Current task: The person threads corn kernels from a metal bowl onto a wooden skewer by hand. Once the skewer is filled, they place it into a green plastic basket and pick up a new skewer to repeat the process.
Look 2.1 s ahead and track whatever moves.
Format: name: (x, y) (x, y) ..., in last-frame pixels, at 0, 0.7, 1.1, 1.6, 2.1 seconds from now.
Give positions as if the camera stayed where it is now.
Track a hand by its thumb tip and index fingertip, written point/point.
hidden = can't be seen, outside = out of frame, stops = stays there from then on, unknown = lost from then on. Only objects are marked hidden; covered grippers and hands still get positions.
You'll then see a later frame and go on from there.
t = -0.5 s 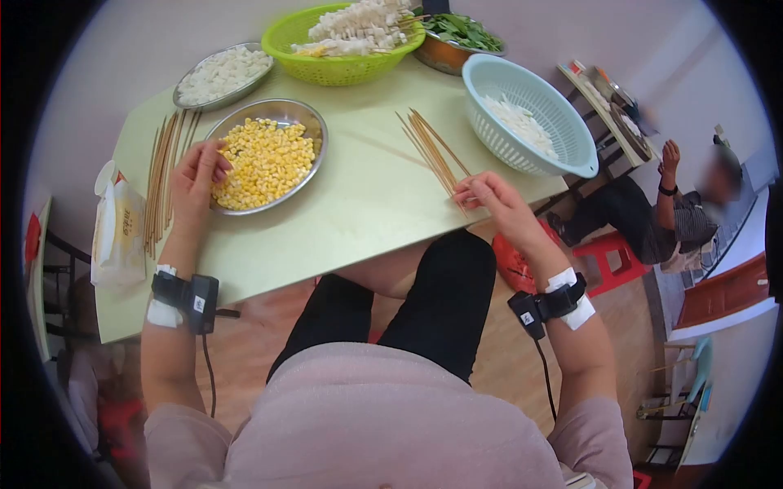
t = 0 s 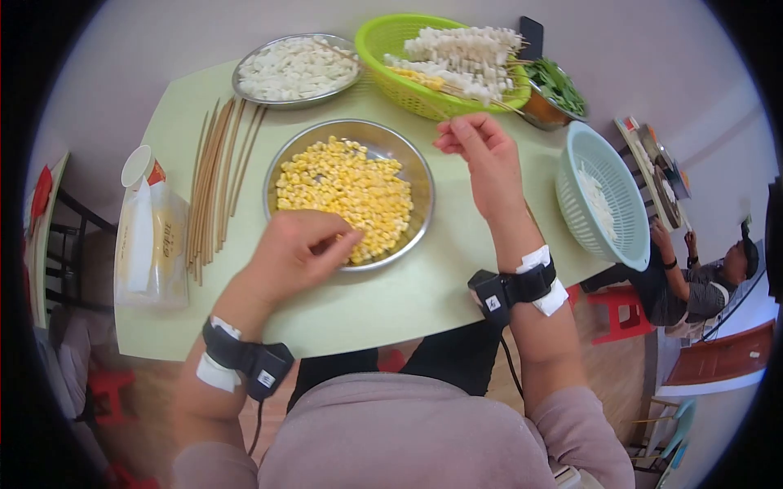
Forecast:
wooden skewer: (391, 82) (378, 143) (399, 110) (408, 62) (382, 84)
left hand: (354, 237)/(345, 241) (351, 231)/(342, 234) (306, 114)/(298, 130) (319, 129)/(331, 145) (306, 127)/(321, 126)
right hand: (460, 121)/(453, 125) (459, 127)/(461, 136) (496, 86)/(494, 96) (443, 32)/(429, 42) (375, 66)/(384, 82)

